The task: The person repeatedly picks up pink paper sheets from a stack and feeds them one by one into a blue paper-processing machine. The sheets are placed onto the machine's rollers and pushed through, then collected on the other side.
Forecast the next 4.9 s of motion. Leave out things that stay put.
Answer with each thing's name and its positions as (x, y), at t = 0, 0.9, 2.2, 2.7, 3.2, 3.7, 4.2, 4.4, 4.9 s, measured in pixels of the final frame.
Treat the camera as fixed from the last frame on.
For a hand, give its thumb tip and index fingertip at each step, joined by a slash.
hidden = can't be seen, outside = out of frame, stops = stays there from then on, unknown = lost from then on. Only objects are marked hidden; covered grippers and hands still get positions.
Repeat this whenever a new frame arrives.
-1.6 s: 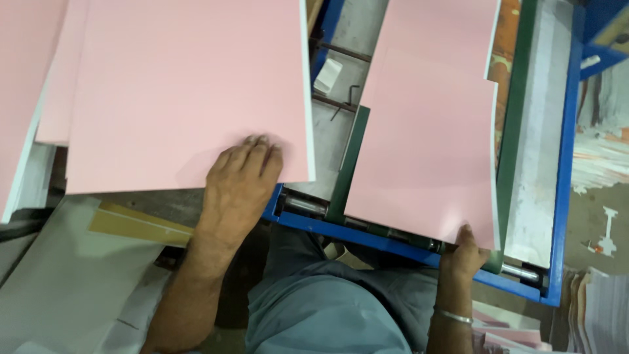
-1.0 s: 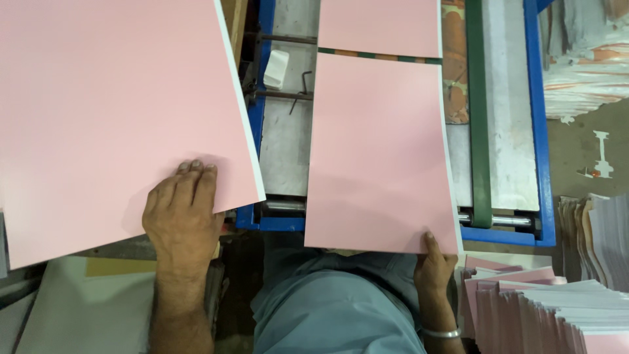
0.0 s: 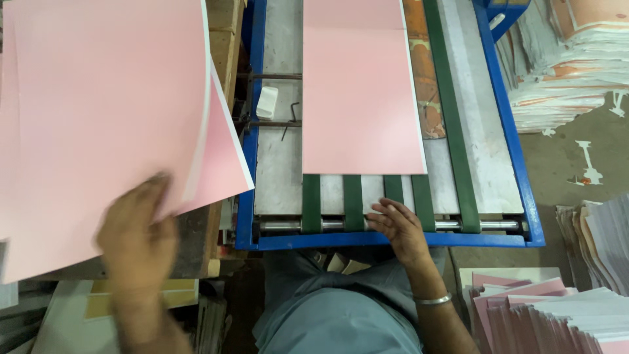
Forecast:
pink paper sheet: (103, 113) (348, 176) (315, 9) (315, 9) (315, 9) (315, 9) (315, 9) (315, 9) hidden
pink paper sheet: (218, 157) (110, 148) (111, 103) (183, 112) (343, 107) (360, 155) (354, 120) (350, 106) (306, 5)
pink paper sheet: hidden hidden hidden (41, 122) (95, 115) (107, 117) (112, 119) (109, 118) (170, 113)
left hand: (181, 210)/(179, 175) (206, 191)/(202, 178) (203, 201)/(199, 176) (266, 222)/(259, 184) (200, 197)/(188, 172) (201, 193)/(195, 176) (195, 201)/(198, 184) (202, 207)/(198, 185) (264, 220)/(263, 186)
right hand: (389, 206)/(380, 199) (436, 223)/(442, 216) (419, 189)/(414, 186) (334, 216)/(320, 201) (416, 169)/(419, 163) (428, 232)/(428, 228) (417, 191)/(424, 188) (405, 184)/(400, 181) (339, 212)/(323, 199)

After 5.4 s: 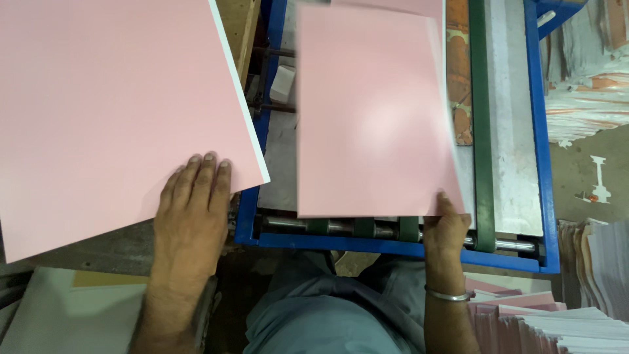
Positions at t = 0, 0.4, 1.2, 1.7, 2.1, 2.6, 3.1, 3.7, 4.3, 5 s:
pink paper sheet: (374, 113) (398, 156) (391, 135) (395, 23) (395, 23) (395, 23) (395, 23) (395, 23) (395, 23) hidden
pink paper sheet: (118, 100) (125, 105) (129, 110) (125, 114) (288, 116) (398, 138) (388, 173) (389, 124) (389, 10) (389, 10)
pink paper sheet: hidden hidden hidden hidden (94, 105) (127, 111) (135, 112) (127, 109) (231, 128) (395, 140)
pink paper sheet: hidden hidden hidden hidden hidden hidden hidden hidden (56, 113) (123, 112)
left hand: (233, 195)/(224, 165) (222, 192)/(219, 171) (216, 201)/(222, 182) (222, 216)/(221, 182) (308, 236)/(299, 198) (219, 191)/(223, 172) (210, 195)/(214, 181) (219, 211)/(219, 181) (325, 243)/(323, 205) (223, 189)/(224, 171)
right hand: (443, 193)/(446, 189) (452, 241)/(455, 236) (437, 210)/(439, 204) (392, 221)/(380, 208) (396, 203)/(391, 196) (455, 218)/(463, 211) (443, 267)/(448, 260) (432, 210)/(427, 207) (356, 230)/(345, 208) (455, 220)/(455, 217)

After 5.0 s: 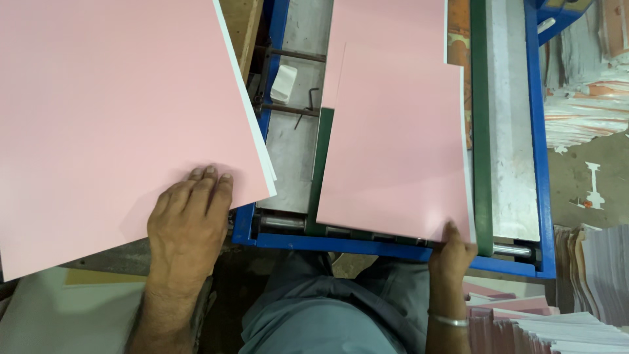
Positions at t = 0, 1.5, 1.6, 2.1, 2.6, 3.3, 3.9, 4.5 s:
pink paper sheet: (396, 143) (398, 21) (398, 21) (398, 21) (398, 21) (398, 21) (398, 21) hidden
pink paper sheet: (120, 110) (105, 107) (122, 115) (327, 130) (388, 160) (388, 141) (395, 80) (395, 80)
pink paper sheet: hidden (237, 151) (219, 145) (101, 105) (113, 105) (122, 114) (110, 107) (334, 116)
left hand: (222, 190)/(223, 172) (178, 198)/(175, 168) (225, 214)/(220, 181) (253, 213)/(239, 182) (216, 190)/(216, 174) (220, 203)/(218, 183) (185, 205)/(184, 180) (269, 211)/(254, 178)
right hand: (452, 223)/(452, 219) (394, 224)/(384, 212) (374, 229)/(361, 213) (417, 200)/(419, 190) (442, 245)/(446, 238) (437, 221)/(443, 226) (407, 220)/(399, 209) (415, 198)/(419, 186)

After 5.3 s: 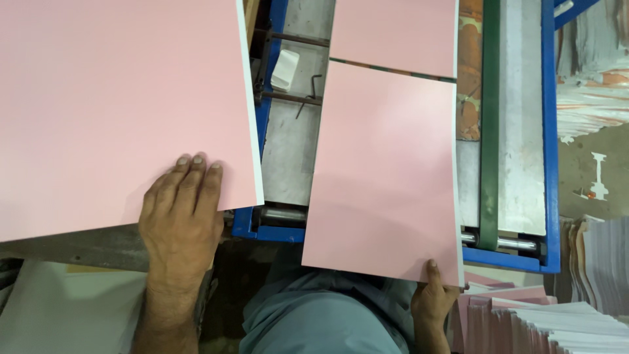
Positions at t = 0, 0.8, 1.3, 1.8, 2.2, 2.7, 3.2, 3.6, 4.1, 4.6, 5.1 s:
pink paper sheet: (386, 169) (395, 18) (395, 18) (395, 18) (395, 18) (395, 18) (395, 18) (395, 18) hidden hidden hidden
pink paper sheet: (118, 98) (99, 105) (206, 145) (392, 127) (390, 167) (393, 149) (392, 108) (394, 9) stops
pink paper sheet: hidden hidden (23, 108) (71, 95) (89, 89) (114, 90) (108, 97) (176, 117) (381, 111) (392, 161) (390, 150)
pink paper sheet: hidden hidden hidden hidden hidden hidden hidden (3, 107) (76, 89) (87, 85) (100, 92)
left hand: (210, 187)/(215, 165) (195, 205)/(196, 169) (331, 251)/(322, 206) (221, 179)/(198, 145) (195, 181)/(188, 152) (216, 181)/(197, 158) (205, 196)/(204, 169) (273, 213)/(279, 180) (231, 184)/(202, 139) (198, 162)/(185, 145) (202, 179)/(195, 161)
right hand: (434, 261)/(437, 255) (428, 209)/(421, 204) (361, 213)/(350, 198) (453, 207)/(459, 200) (447, 256)/(452, 246) (450, 234)/(458, 231) (432, 207)/(427, 201) (372, 219)/(360, 198) (435, 195)/(442, 190) (442, 248)/(448, 240) (443, 236)/(449, 243)

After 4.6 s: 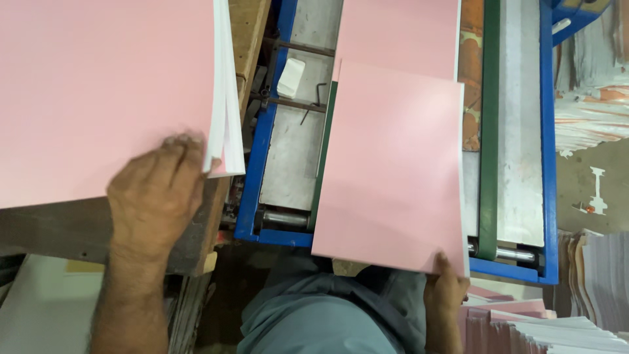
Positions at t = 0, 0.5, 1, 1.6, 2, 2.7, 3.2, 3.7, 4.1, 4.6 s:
pink paper sheet: (395, 165) (394, 155) (394, 114) (415, 16) (415, 16) (415, 16) (415, 16) (415, 16) hidden hidden
pink paper sheet: (103, 84) (116, 91) (111, 97) (243, 124) (363, 122) (389, 166) (396, 129) (398, 20) stops
pink paper sheet: hidden hidden hidden (67, 89) (111, 85) (121, 100) (121, 98) (136, 108) (286, 115) (398, 148)
pink paper sheet: hidden hidden hidden hidden hidden hidden hidden hidden (83, 92) (112, 95)
left hand: (206, 160)/(194, 144) (210, 178)/(204, 160) (213, 192)/(208, 169) (343, 256)/(339, 210) (240, 189)/(206, 145) (215, 184)/(202, 175) (211, 192)/(211, 178) (234, 221)/(238, 181) (311, 239)/(300, 198) (217, 187)/(213, 164)
right hand: (443, 254)/(449, 247) (445, 242)/(451, 250) (434, 206)/(427, 203) (360, 225)/(343, 211) (439, 203)/(443, 199) (444, 261)/(452, 253) (439, 211)/(437, 205) (393, 224)/(381, 208) (397, 207)/(393, 197) (456, 230)/(455, 226)

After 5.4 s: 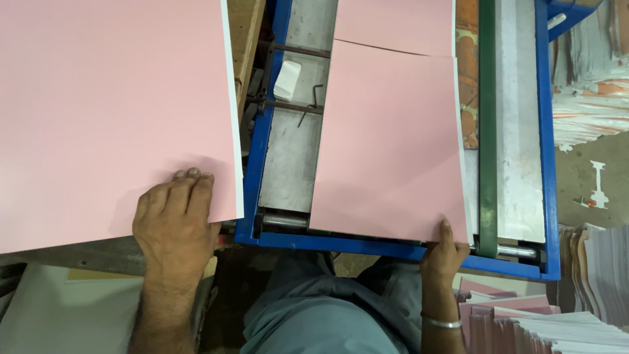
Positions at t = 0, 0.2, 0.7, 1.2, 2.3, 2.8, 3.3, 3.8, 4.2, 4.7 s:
pink paper sheet: (390, 143) (392, 127) (398, 20) (398, 20) (398, 20) (398, 20) hidden hidden hidden hidden
pink paper sheet: (113, 106) (110, 108) (119, 113) (319, 116) (390, 149) (392, 110) (387, 27) stops
pink paper sheet: hidden hidden hidden (104, 95) (118, 106) (113, 107) (202, 125) (387, 116) (393, 173) (389, 150)
pink paper sheet: hidden hidden hidden hidden hidden hidden (39, 100) (100, 100) (117, 108) (119, 105)
left hand: (207, 192)/(207, 176) (203, 196)/(209, 177) (215, 220)/(220, 181) (292, 226)/(275, 187) (212, 190)/(205, 174) (206, 203)/(208, 176) (296, 233)/(301, 196) (223, 192)/(203, 158) (199, 186)/(201, 166) (206, 189)/(205, 173)
right hand: (446, 223)/(447, 226) (436, 206)/(433, 204) (396, 221)/(385, 207) (407, 205)/(409, 195) (448, 233)/(459, 236) (444, 208)/(438, 205) (370, 233)/(355, 211) (443, 203)/(450, 192) (444, 263)/(447, 256) (439, 232)/(449, 240)

